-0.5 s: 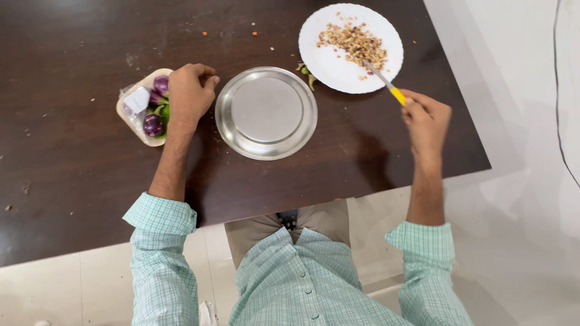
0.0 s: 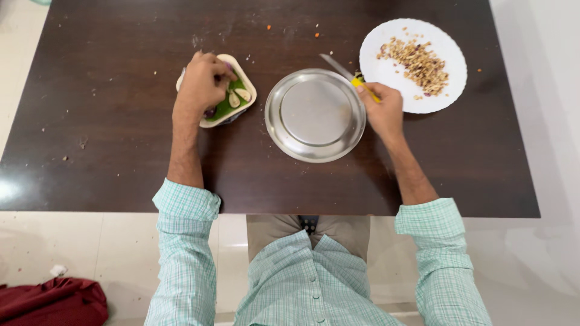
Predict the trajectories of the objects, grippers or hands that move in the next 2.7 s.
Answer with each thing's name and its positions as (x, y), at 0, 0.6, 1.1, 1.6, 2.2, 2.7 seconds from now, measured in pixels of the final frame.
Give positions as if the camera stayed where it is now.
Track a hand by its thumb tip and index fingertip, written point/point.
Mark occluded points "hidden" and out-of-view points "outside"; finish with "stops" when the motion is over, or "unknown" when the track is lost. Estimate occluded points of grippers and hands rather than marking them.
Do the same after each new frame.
yellow-handled knife: (353, 79) (345, 80) (346, 82) (340, 88) (335, 91) (320, 113)
small eggplant wedge: (243, 94) (234, 93) (265, 100) (300, 107) stops
left hand: (226, 78)/(232, 73) (234, 101)/(236, 89) (243, 87)/(246, 82) (288, 112)/(302, 98) (294, 116)/(299, 100) (295, 115)/(296, 96)
right hand: (360, 88)/(360, 87) (354, 88)/(356, 83) (353, 90)/(356, 85) (347, 94)/(350, 86) (345, 101)/(344, 85) (327, 127)/(320, 106)

